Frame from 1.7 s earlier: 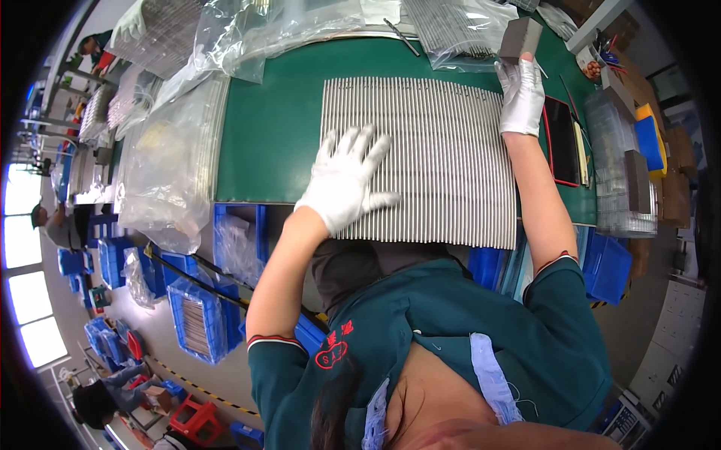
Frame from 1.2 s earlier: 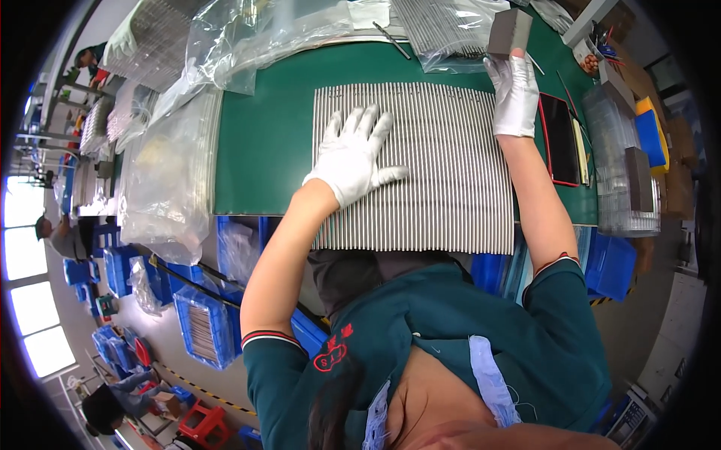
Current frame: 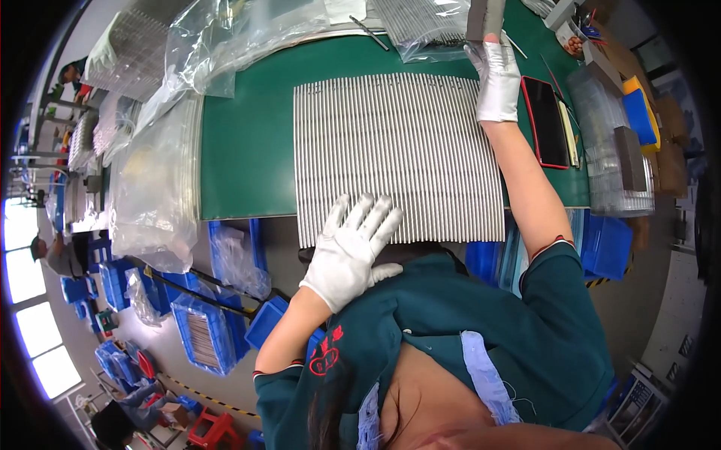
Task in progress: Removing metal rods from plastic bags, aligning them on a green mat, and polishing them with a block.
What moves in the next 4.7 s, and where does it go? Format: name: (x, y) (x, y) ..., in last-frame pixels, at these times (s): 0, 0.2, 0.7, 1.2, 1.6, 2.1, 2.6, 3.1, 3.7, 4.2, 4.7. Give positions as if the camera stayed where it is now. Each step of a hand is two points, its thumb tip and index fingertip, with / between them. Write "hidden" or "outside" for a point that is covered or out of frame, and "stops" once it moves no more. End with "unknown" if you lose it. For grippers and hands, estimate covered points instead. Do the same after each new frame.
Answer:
left hand: (394, 268)/(394, 210) (372, 285)/(375, 254) (337, 253)/(307, 208) (344, 274)/(334, 233) (309, 171)/(303, 141) (348, 133)/(341, 94) (378, 134)/(365, 90) (318, 173)/(309, 134) (373, 265)/(356, 203) (323, 257)/(294, 204) (368, 268)/(350, 206)

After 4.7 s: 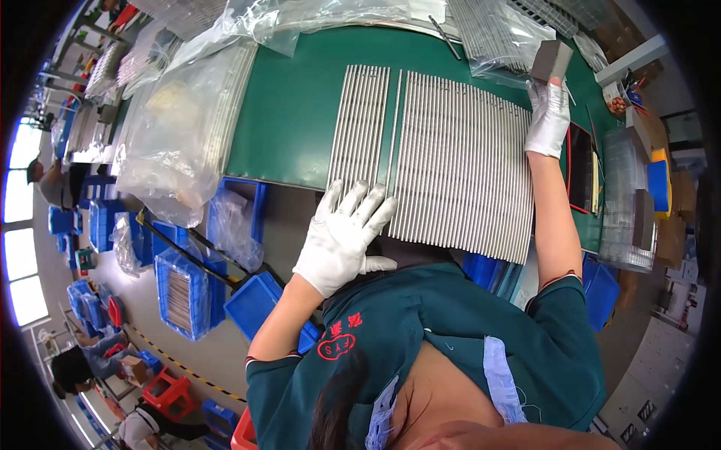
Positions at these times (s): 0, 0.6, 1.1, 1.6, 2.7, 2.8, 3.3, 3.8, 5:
row of metal rods: (431, 160) (433, 161) (433, 161) (436, 163) (442, 165) (441, 162) (421, 156) (428, 158) (388, 154)
left hand: (388, 263)/(388, 197) (325, 236)/(293, 176) (409, 267)/(423, 212) (372, 259)/(378, 207) (407, 259)/(424, 207) (426, 265)/(450, 219) (398, 264)/(419, 217) (430, 267)/(459, 227) (450, 266)/(482, 195)

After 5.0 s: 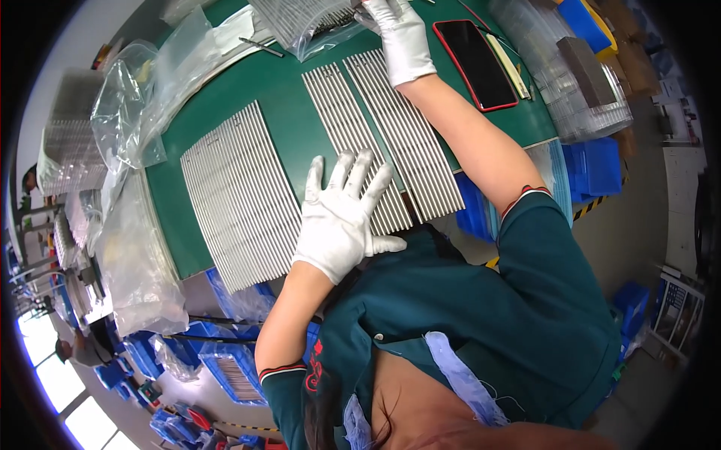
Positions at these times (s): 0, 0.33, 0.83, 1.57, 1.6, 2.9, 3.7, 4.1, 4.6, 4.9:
row of metal rods: (274, 189) (272, 189) (272, 188) (282, 181) (284, 180) (287, 175) (284, 176) (285, 179) stops
left hand: (397, 246)/(385, 162) (367, 266)/(346, 197) (407, 249)/(405, 186) (455, 229)/(455, 153) (459, 226)/(459, 150) (321, 262)/(278, 227) (318, 263)/(272, 228) (317, 261)/(274, 227) (317, 262)/(272, 225) (265, 232)/(214, 201)
right hand: outside outside outside outside outside outside (336, 166)/(306, 120) (329, 205)/(291, 173) (364, 206)/(325, 158) (281, 237)/(240, 207)

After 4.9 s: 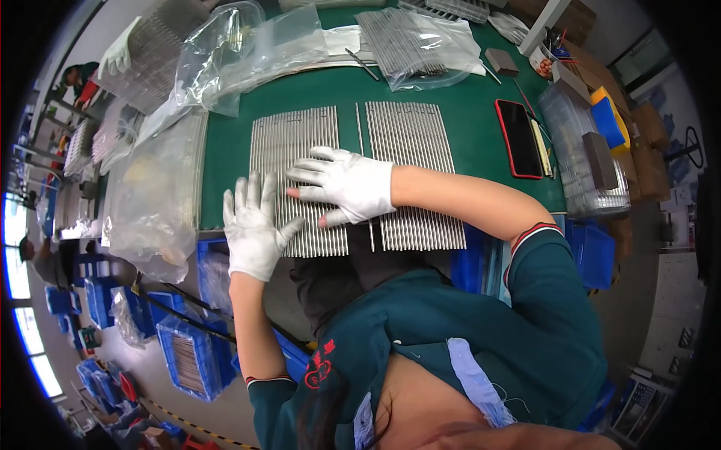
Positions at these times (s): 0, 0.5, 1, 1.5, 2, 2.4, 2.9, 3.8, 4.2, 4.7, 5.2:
row of metal rods: (336, 180) (367, 176) (369, 177) (367, 175) (368, 175) (362, 176) (362, 178) (379, 160) (381, 154) (372, 168) (355, 177)
large clear plastic bag: (153, 199) (153, 199) (153, 199) (153, 199) (153, 199) (153, 199) (153, 199) (153, 199) (153, 199) (168, 189) (166, 189)
single metal rod: (490, 72) (490, 72) (490, 72) (490, 72) (490, 72) (490, 72) (490, 72) (490, 72) (490, 72) (490, 72) (458, 48)
left hand: (301, 220)/(269, 172) (346, 205)/(326, 163) (381, 259)/(355, 196) (381, 255)/(355, 195) stops
right hand: (320, 227)/(290, 187) (372, 211)/(348, 172) (391, 266)/(367, 214) (385, 257)/(364, 214) (386, 260)/(365, 215) (386, 245)/(372, 197) (396, 211)/(386, 161) (400, 194)/(391, 151) (399, 185)/(393, 139) (391, 175)/(383, 129) (492, 71)/(489, 69)

